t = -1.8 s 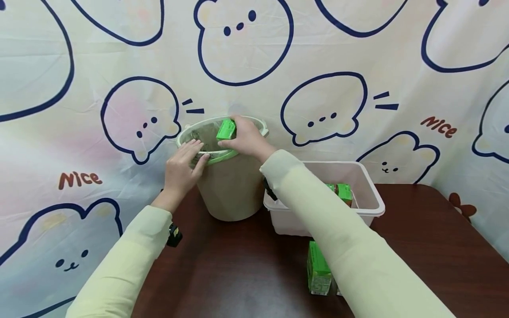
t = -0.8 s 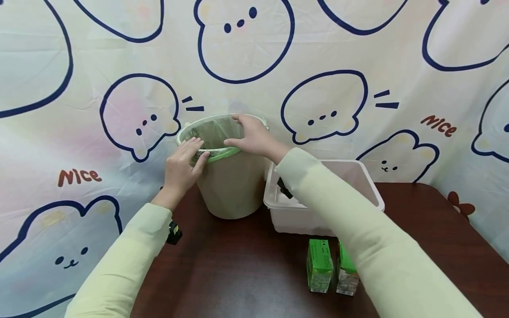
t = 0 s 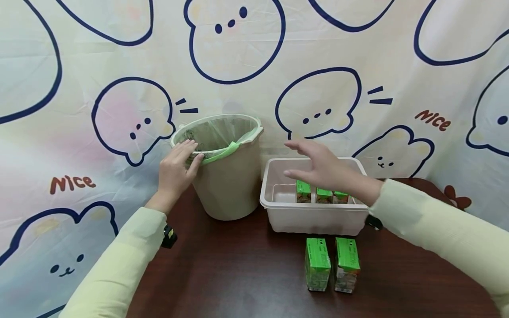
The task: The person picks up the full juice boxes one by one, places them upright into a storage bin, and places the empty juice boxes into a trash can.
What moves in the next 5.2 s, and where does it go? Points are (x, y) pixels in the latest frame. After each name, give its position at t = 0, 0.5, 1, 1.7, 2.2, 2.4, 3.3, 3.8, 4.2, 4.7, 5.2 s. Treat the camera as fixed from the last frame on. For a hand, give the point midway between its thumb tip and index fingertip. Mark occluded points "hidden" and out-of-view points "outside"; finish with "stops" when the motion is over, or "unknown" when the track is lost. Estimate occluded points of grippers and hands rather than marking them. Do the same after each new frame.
green juice box: (346, 265) (346, 265) (346, 265) (348, 263) (351, 240) (345, 224) (263, 141) (222, 113) (218, 124) (220, 132) (219, 135)
right hand: (279, 159) (317, 211) (333, 249) (334, 251) (337, 229) (331, 213) (254, 133) (214, 105) (210, 117) (211, 131) (212, 132)

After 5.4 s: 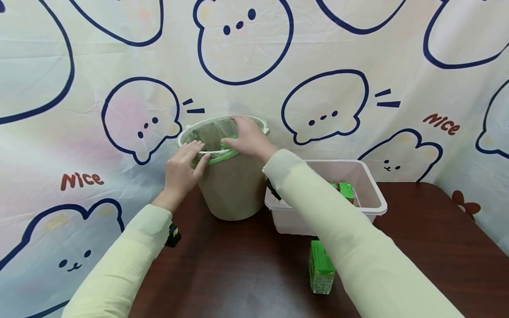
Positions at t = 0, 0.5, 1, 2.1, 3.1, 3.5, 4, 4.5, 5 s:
green juice box: (321, 268) (321, 268) (321, 268) (321, 268) (322, 267) (313, 257) (291, 220) (261, 161) (239, 116)
right hand: (221, 129) (229, 130) (255, 152) (312, 247) (313, 257) (305, 248) (286, 213) (258, 156) (232, 110)

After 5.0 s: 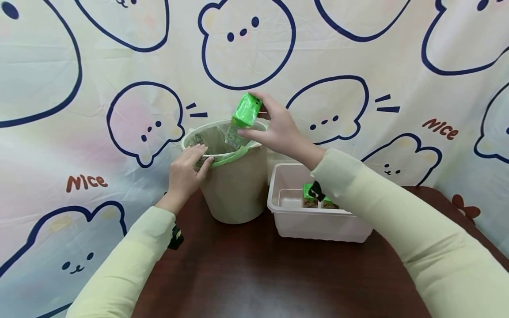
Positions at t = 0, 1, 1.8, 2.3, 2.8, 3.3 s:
green juice box: (243, 119) (230, 131) (230, 135) hidden hidden hidden
right hand: (237, 113) (223, 126) (224, 132) (224, 132) (240, 131) (267, 133)

